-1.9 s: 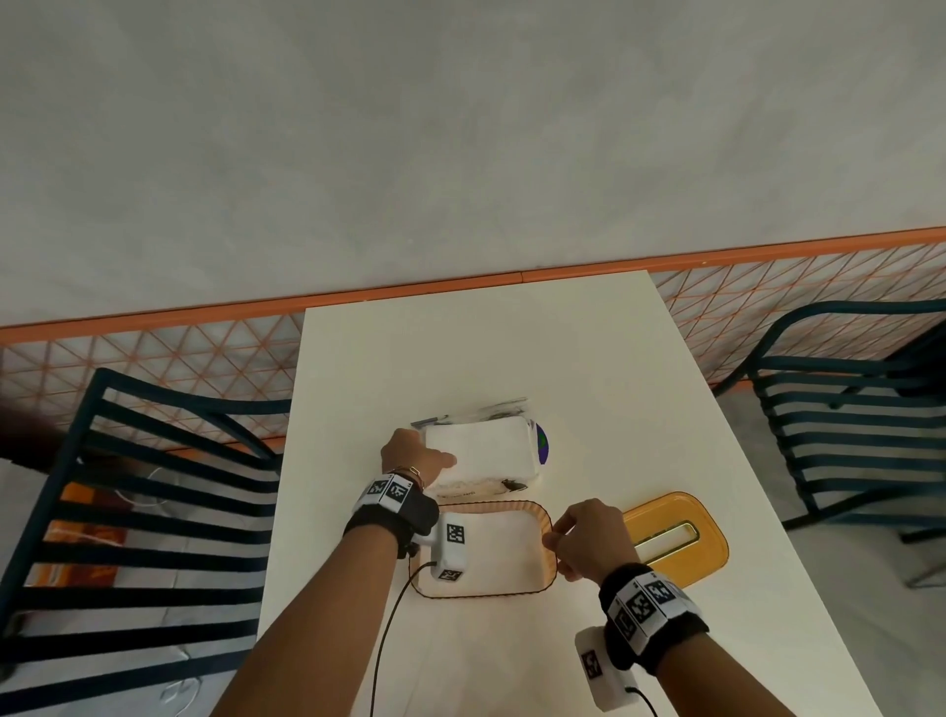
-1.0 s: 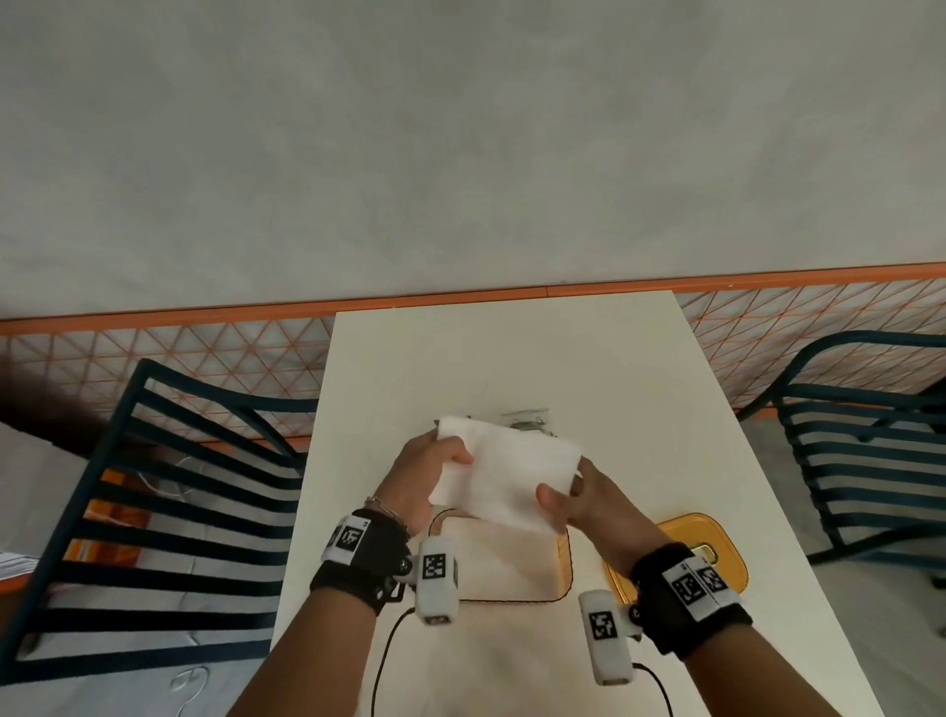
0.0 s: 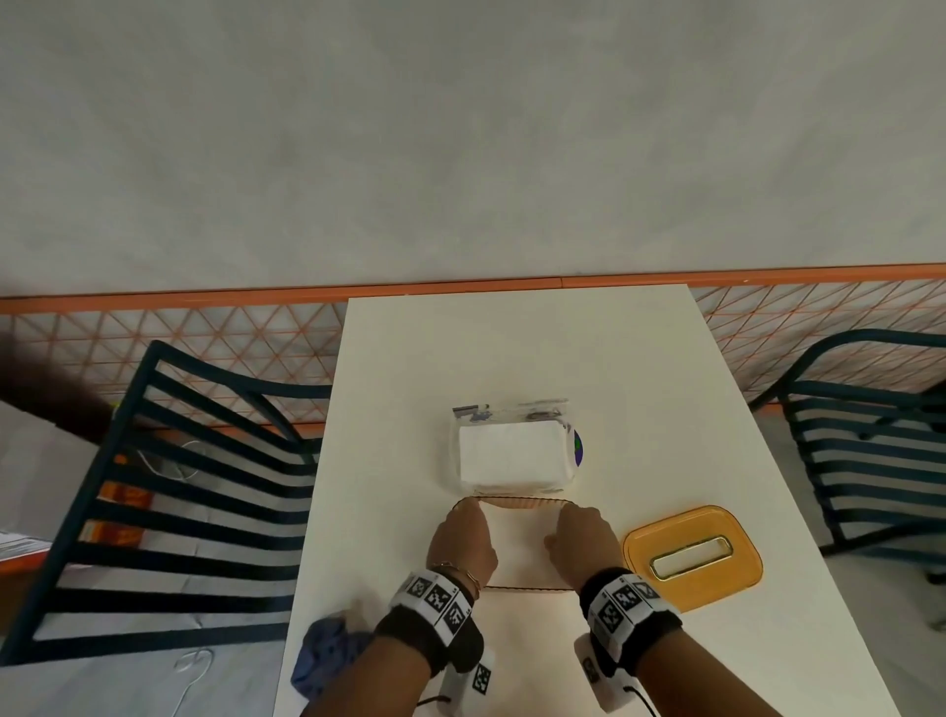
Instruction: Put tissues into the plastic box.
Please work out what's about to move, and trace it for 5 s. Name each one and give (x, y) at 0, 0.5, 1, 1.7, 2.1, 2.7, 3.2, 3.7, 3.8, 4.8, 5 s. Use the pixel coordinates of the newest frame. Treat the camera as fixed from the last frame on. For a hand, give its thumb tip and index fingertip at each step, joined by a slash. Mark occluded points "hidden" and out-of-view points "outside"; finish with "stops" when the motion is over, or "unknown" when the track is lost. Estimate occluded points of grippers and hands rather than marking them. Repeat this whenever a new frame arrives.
stack of white tissues: (511, 454) (511, 454) (511, 454) (511, 454) (511, 454) (523, 448) (526, 491) (525, 543) (528, 544) stops
left hand: (482, 534)/(472, 498) (484, 537)/(467, 496) (482, 549)/(499, 522) (504, 480)/(502, 459) (487, 464)/(460, 442) (503, 443)/(494, 451) (482, 475)/(496, 456) (479, 552)/(491, 527) (484, 553)/(497, 517) (486, 532)/(472, 482) (496, 542)/(502, 511)
right hand: (553, 529)/(564, 519) (550, 540)/(557, 529) (554, 548)/(538, 526) (568, 521)/(559, 502) (581, 534)/(586, 528) (580, 534)/(588, 531) (545, 517)/(544, 472) (553, 558)/(543, 528) (556, 553)/(548, 524) (571, 530)/(575, 518) (576, 541)/(588, 512)

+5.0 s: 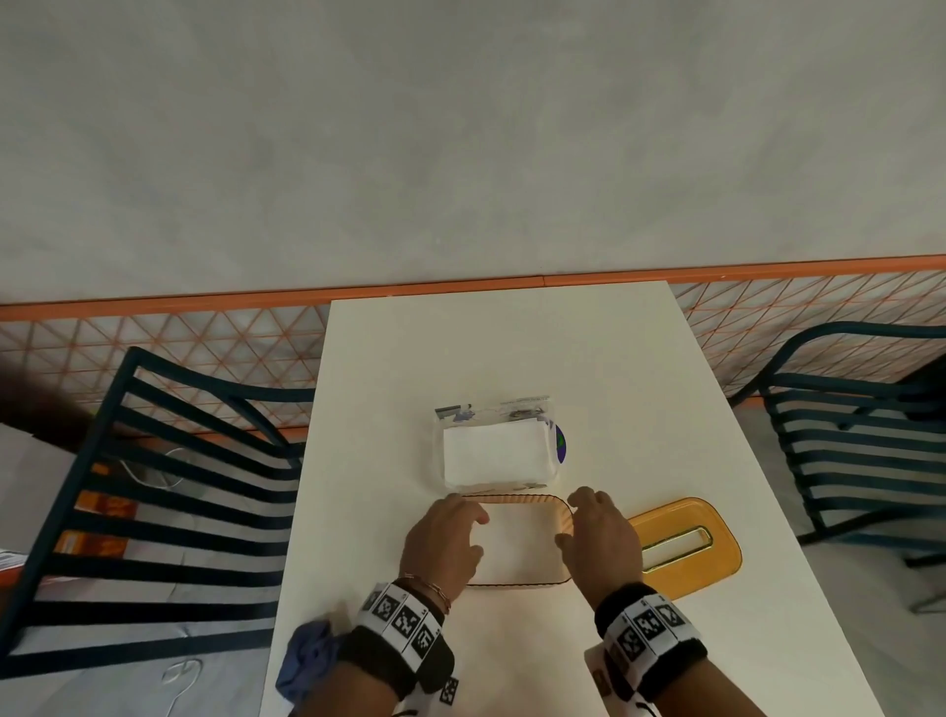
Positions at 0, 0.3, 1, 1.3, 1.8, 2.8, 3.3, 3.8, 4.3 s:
stack of white tissues: (497, 454) (497, 454) (497, 454) (503, 446) (504, 448) (507, 499) (505, 541) stops
left hand: (479, 540)/(485, 509) (490, 557)/(503, 528) (477, 464)/(448, 452) (484, 457)/(445, 446) (479, 471)/(457, 457) (472, 496)/(481, 472) (478, 542)/(467, 509) (456, 529)/(441, 488) (471, 526)/(462, 492)
right hand: (558, 536)/(570, 507) (566, 542)/(573, 520) (570, 542)/(578, 534) (569, 544)/(578, 535) (567, 544)/(576, 534) (526, 530)/(532, 476) (546, 543)/(550, 530) (550, 532)/(557, 538) (558, 540)/(565, 518)

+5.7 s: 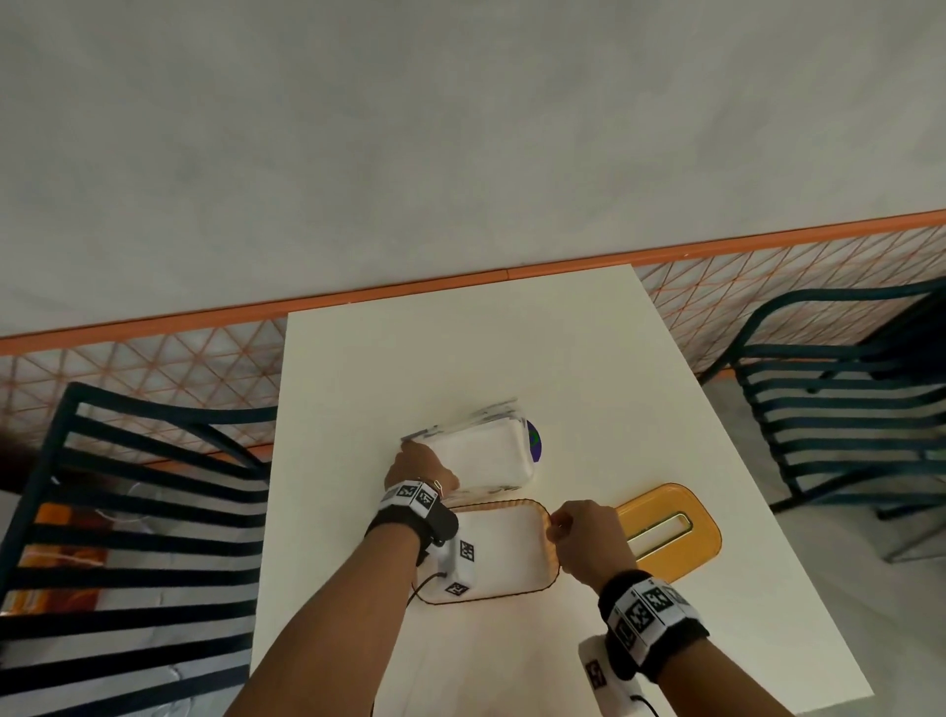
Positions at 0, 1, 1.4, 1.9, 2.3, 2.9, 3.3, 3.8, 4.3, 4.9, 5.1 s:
stack of white tissues: (475, 455) (481, 456) (475, 511) (482, 551) (483, 555) (494, 560) (494, 560) (494, 560) (494, 560) (494, 560) hidden
stack of white tissues: hidden hidden hidden (475, 456) (475, 456) (475, 456) (475, 456) (475, 456) (478, 454) (484, 516) (484, 560)
left hand: (455, 479)/(401, 450) (467, 454)/(459, 444) (443, 506)/(443, 487) (431, 554)/(422, 519) (436, 555)/(423, 515) (445, 490)/(444, 477) (455, 470)/(426, 451) (458, 475)/(404, 440) (467, 462)/(436, 451) (448, 527)/(449, 514) (455, 581)/(454, 543)
right hand: (567, 536)/(549, 532) (535, 527)/(555, 489) (504, 526)/(505, 513) (530, 542)/(540, 549) (528, 542)/(538, 523) (544, 528)/(541, 504) (563, 534)/(553, 522) (569, 535)/(551, 524) (565, 535)/(549, 522) (504, 553)/(507, 499) (512, 571)/(506, 541)

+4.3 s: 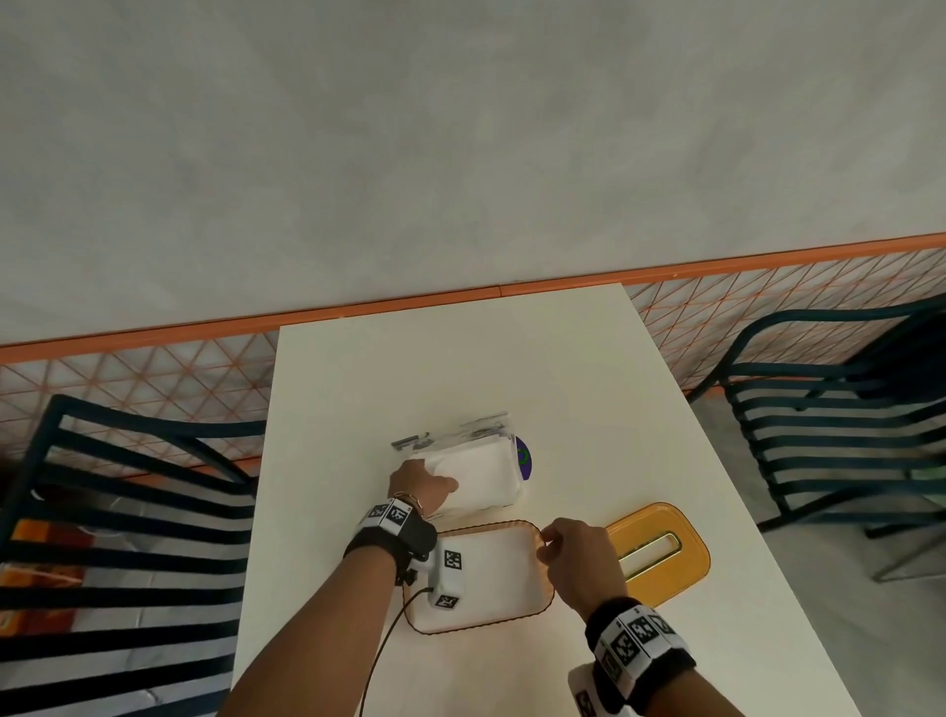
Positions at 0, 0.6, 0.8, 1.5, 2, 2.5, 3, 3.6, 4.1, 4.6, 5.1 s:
stack of white tissues: (469, 472) (473, 536) (472, 580) (476, 570) (477, 574) (479, 576) (485, 583) stops
left hand: (456, 480)/(426, 468) (436, 548)/(437, 534) (442, 603)/(441, 564) (427, 586)/(402, 535) (428, 596)/(408, 534) (443, 599)/(456, 554) (432, 483)/(416, 461) (453, 489)/(395, 464) (456, 489)/(406, 471) (456, 491)/(400, 469) (446, 493)/(414, 477)
right hand: (554, 555)/(538, 542) (491, 575)/(495, 519) (500, 593)/(494, 562) (523, 564)/(527, 550) (531, 563)/(534, 540) (515, 587)/(489, 558) (555, 557)/(540, 530) (562, 560)/(540, 545) stops

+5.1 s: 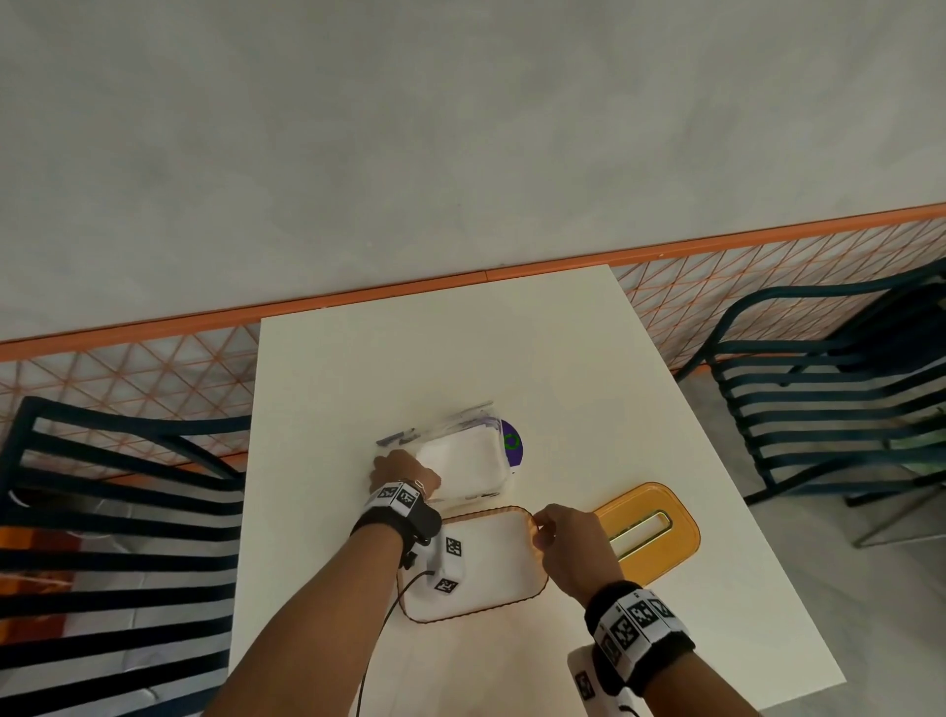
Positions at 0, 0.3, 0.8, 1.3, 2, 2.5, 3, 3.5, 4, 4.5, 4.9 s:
stack of white tissues: (460, 460) (459, 462) (457, 463) (464, 467) (471, 535) (476, 555) (470, 561) (480, 555) (473, 564) stops
left hand: (438, 482)/(405, 466) (441, 469)/(421, 466) (428, 472)/(407, 468) (432, 475)/(433, 467) (432, 556)/(438, 537) (444, 591)/(428, 532) (437, 586)/(424, 533) (433, 583)/(434, 554) (423, 574)/(394, 533) (418, 574)/(394, 527) (439, 604)/(439, 561)
right hand: (554, 547)/(532, 527) (556, 548)/(532, 527) (555, 548)/(535, 530) (552, 549)/(533, 528) (483, 580)/(492, 483) (499, 590)/(494, 538) (498, 583)/(493, 543) (516, 564)/(500, 548) (518, 552)/(528, 549) (516, 567)/(528, 549) (525, 574)/(520, 531)

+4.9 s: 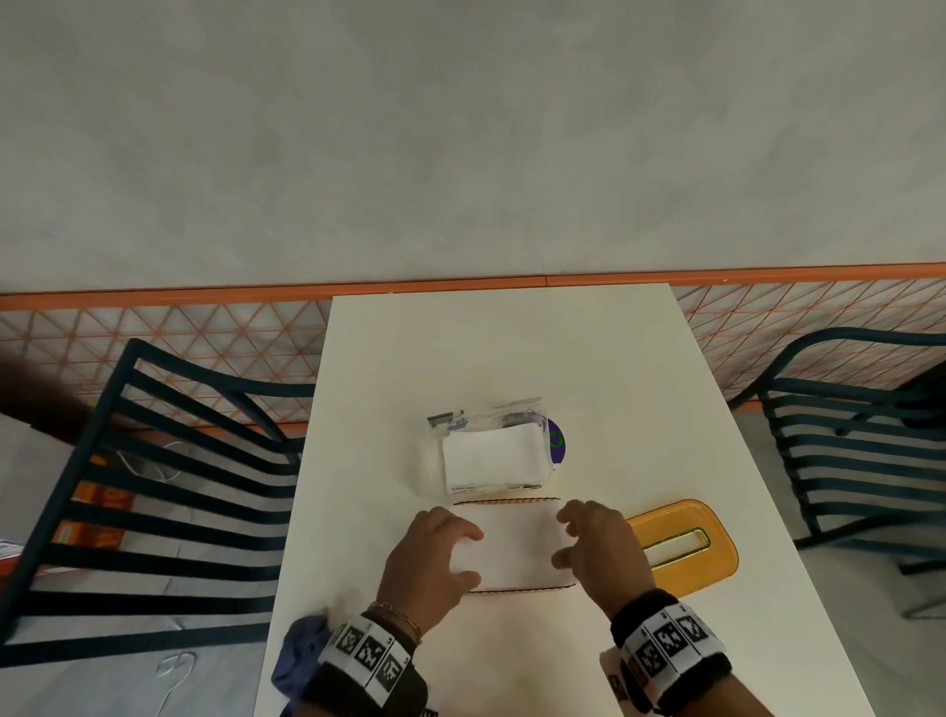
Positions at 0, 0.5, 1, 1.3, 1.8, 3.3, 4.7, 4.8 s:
left hand: (478, 572)/(482, 533) (490, 559)/(502, 501) (507, 568)/(487, 504) (502, 547)/(490, 521) (503, 554)/(501, 522) (486, 545)/(491, 547) (488, 579)/(510, 558) (500, 601)/(524, 577)
right hand: (561, 560)/(560, 520) (547, 572)/(524, 508) (535, 563)/(533, 512) (538, 537)/(530, 521) (543, 541)/(528, 526) (528, 545)/(517, 518) (535, 539)/(547, 529) (537, 539)/(546, 528)

